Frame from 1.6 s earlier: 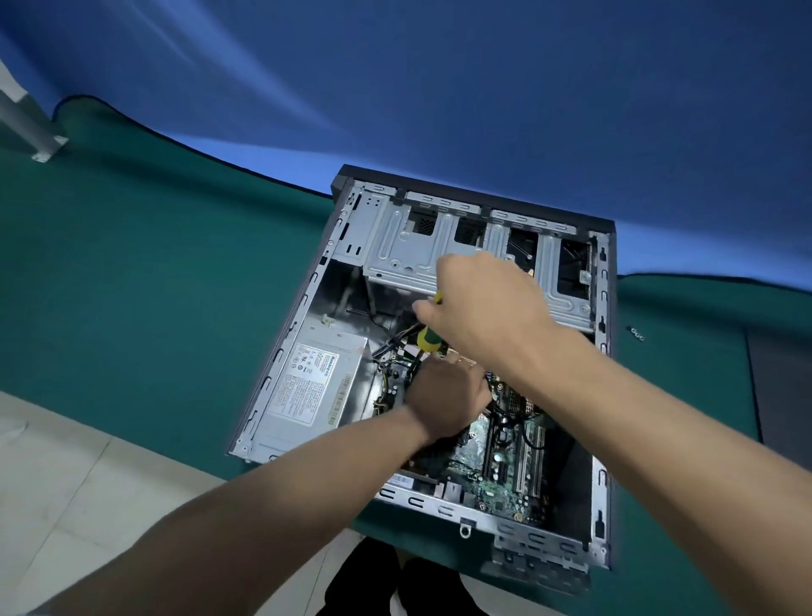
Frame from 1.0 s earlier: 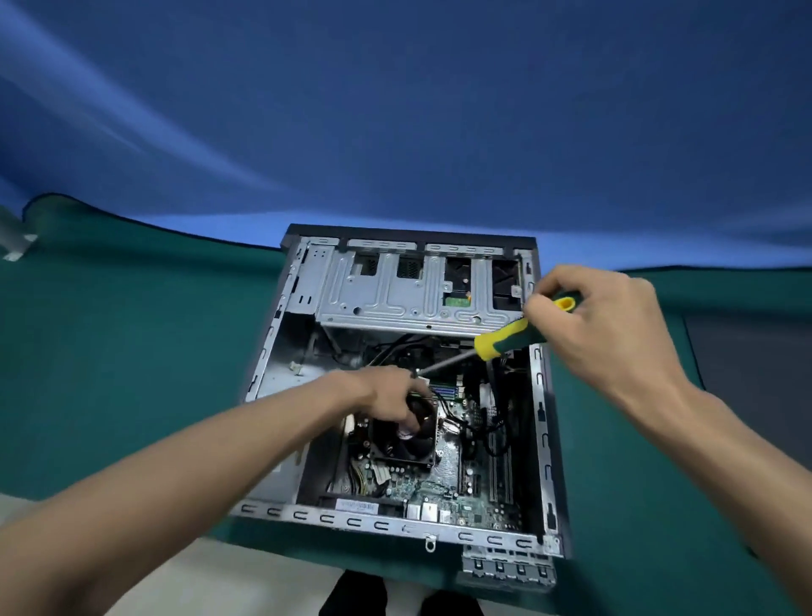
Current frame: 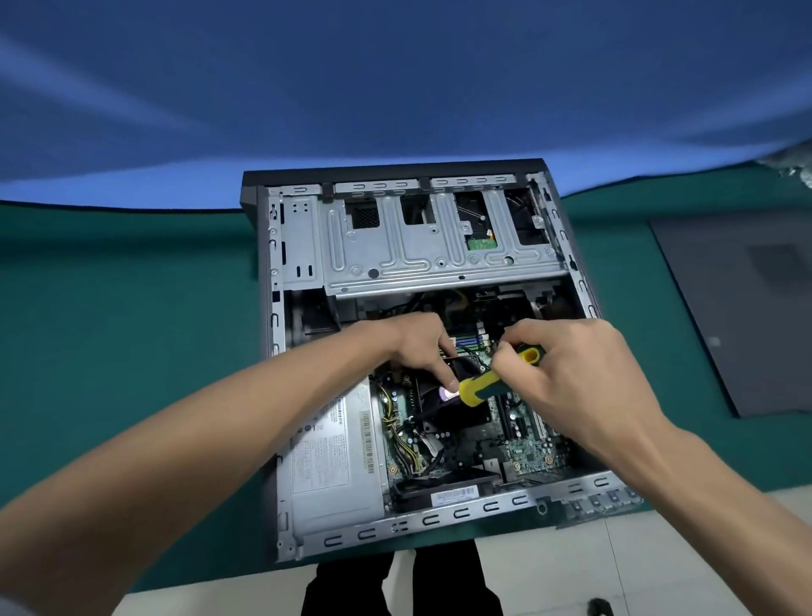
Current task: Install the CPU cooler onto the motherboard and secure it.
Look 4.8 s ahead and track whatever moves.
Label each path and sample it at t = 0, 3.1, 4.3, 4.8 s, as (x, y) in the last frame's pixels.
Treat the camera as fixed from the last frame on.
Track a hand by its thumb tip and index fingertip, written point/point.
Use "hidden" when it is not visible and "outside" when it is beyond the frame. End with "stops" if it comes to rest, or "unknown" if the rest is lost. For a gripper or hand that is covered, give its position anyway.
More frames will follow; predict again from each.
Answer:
yellow and green screwdriver: (471, 392) (440, 419) (435, 421) (434, 424)
left hand: (462, 386)/(459, 356) (441, 382)/(431, 364) (446, 373)/(433, 363) (439, 378)/(425, 371)
right hand: (499, 346)/(495, 361) (423, 367)/(473, 362) (435, 389)/(454, 365) (427, 369)/(456, 351)

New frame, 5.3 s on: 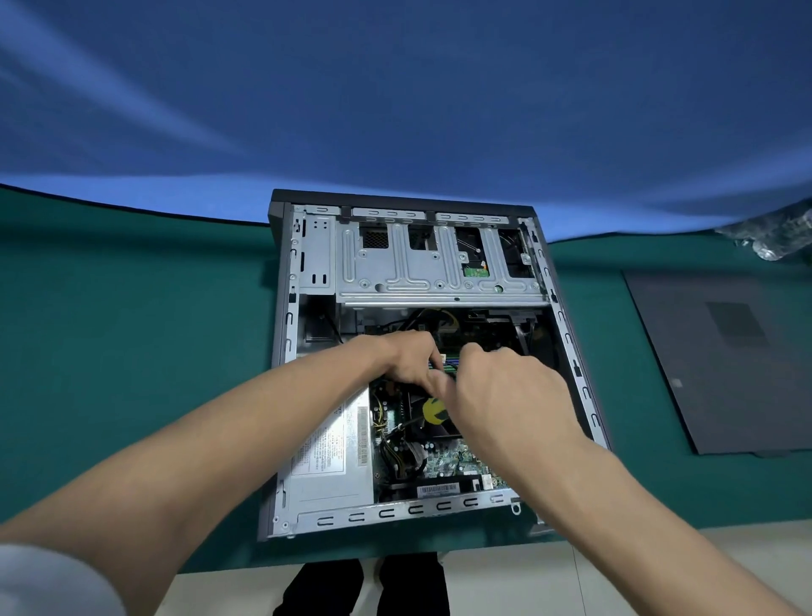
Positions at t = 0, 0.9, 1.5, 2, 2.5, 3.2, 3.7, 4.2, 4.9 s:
yellow and green screwdriver: (434, 411) (433, 413) (431, 411) (423, 405) (433, 400) (581, 284) (653, 310) (614, 316) (605, 318)
small silver screw: hidden hidden hidden hidden hidden hidden hidden (572, 288) (596, 291)
right hand: (438, 360)/(458, 354) (421, 365)/(451, 358) (423, 359)/(451, 356) (418, 373)/(429, 346) (432, 334)/(458, 348) (621, 321)/(580, 331) (612, 314)/(650, 329) (596, 327)/(616, 333) (588, 328)/(604, 333)

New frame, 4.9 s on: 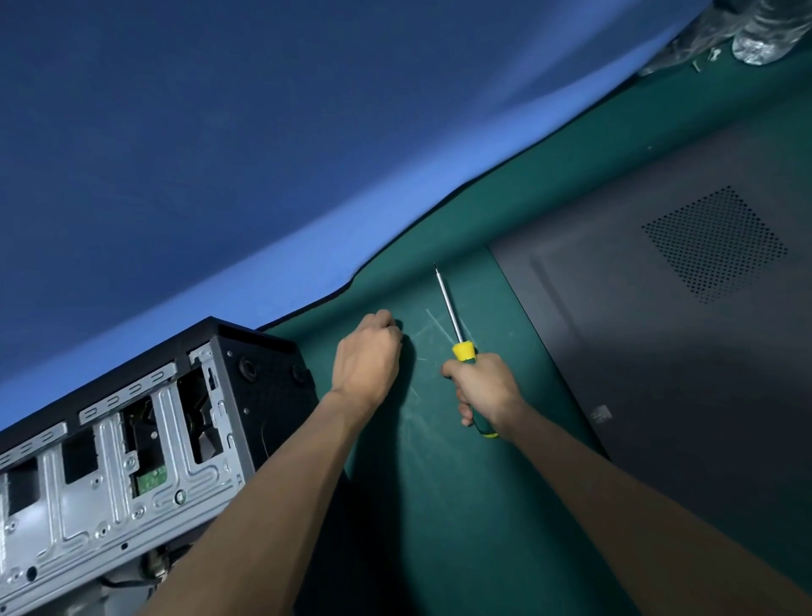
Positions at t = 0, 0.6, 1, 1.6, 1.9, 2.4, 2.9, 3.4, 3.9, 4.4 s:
yellow and green screwdriver: (464, 352) (422, 386) outside outside outside outside outside outside outside outside
small silver screw: (380, 373) (371, 408) hidden hidden hidden outside outside outside outside outside
left hand: (388, 333)/(390, 334) (364, 413)/(372, 418) outside outside outside outside outside outside outside outside
right hand: (447, 375)/(462, 383) (376, 397)/(367, 425) outside outside outside outside outside outside outside outside

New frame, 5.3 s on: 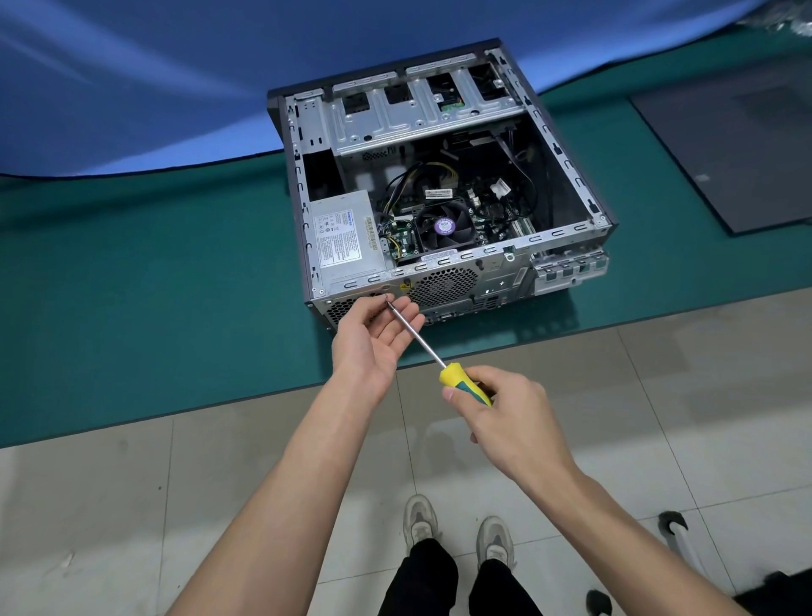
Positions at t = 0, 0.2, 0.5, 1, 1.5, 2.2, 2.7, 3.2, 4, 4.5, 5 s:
yellow and green screwdriver: (453, 375) (455, 375) (460, 369) (475, 363) (435, 306) (474, 295) (489, 308) (494, 359) (485, 360) (457, 372) (454, 365)
left hand: (391, 303)/(400, 300) (390, 303)/(400, 300) (390, 303)/(405, 296) (391, 310)/(426, 306) (404, 299)/(425, 299) (445, 305)/(463, 307) (440, 316)/(452, 317) (391, 311)/(402, 297) (385, 312)/(395, 305) (386, 304)/(402, 298) (389, 301)/(403, 302)
right hand: (446, 387)/(448, 389) (449, 386)/(447, 383) (452, 380)/(451, 383) (455, 374)/(481, 389) (408, 308)/(419, 315) (446, 301)/(449, 314) (458, 304)/(476, 329) (466, 359)/(502, 374) (453, 357)/(496, 388) (439, 351)/(441, 400) (431, 350)/(451, 392)

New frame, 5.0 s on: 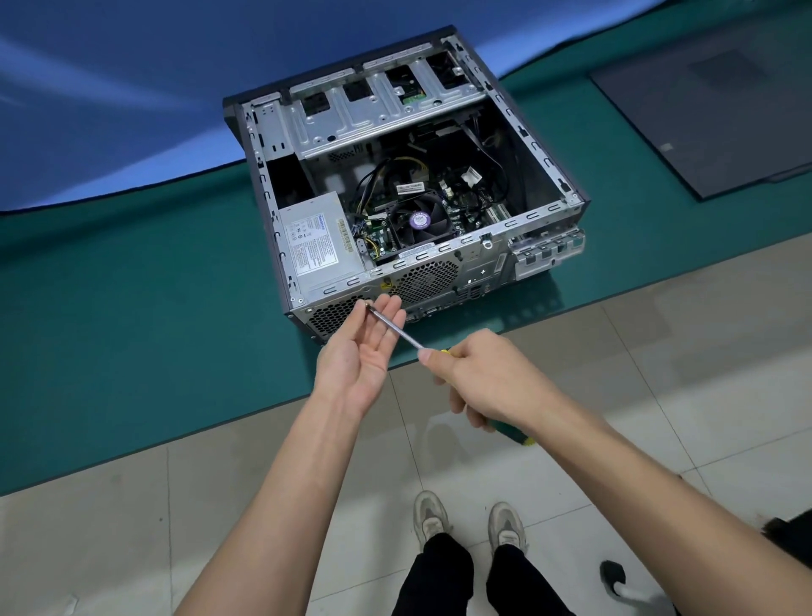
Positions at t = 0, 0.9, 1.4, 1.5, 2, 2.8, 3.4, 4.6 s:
yellow and green screwdriver: (443, 359) (406, 376) (394, 379) (393, 379) (392, 382) (396, 379) (395, 379) (441, 324)
left hand: (371, 302)/(385, 302) (373, 296)/(385, 297) (369, 296)/(386, 299) (372, 301)/(395, 307) (387, 309)/(400, 323) (389, 313)/(396, 323) (388, 308)/(396, 320) (390, 272)/(405, 302)
right hand: (418, 347)/(444, 387) (398, 355)/(398, 404) (389, 350)/(367, 398) (389, 349)/(350, 398) (390, 358)/(366, 398) (394, 359)/(366, 402) (394, 354)/(374, 411) (427, 294)/(439, 370)

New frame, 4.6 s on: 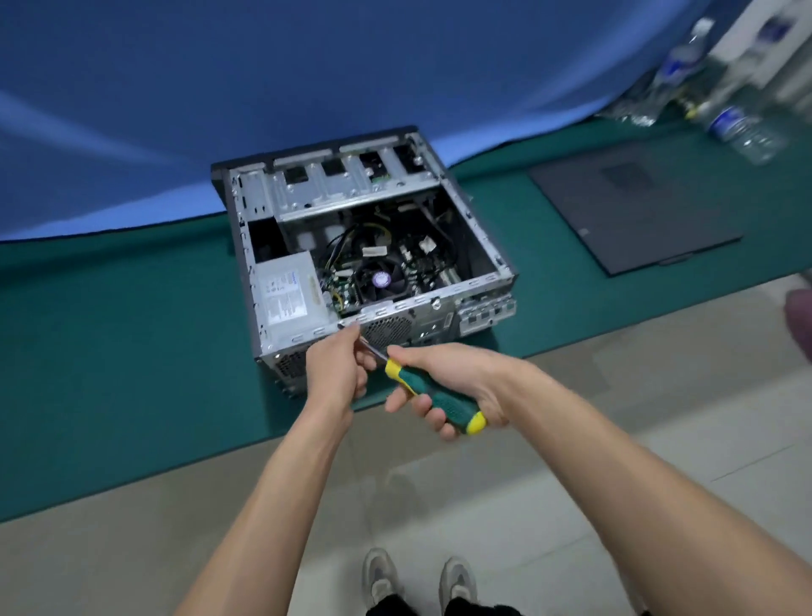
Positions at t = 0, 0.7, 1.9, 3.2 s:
yellow and green screwdriver: (395, 370) (531, 164) (490, 174) (495, 133)
small silver screw: hidden hidden (475, 183) (419, 138)
left hand: (354, 323)/(365, 350) (466, 164)/(463, 175) (455, 152)/(456, 161) (417, 142)/(429, 132)
right hand: (384, 344)/(391, 409) (519, 175)/(525, 186) (478, 182)/(483, 186) (492, 141)/(482, 126)

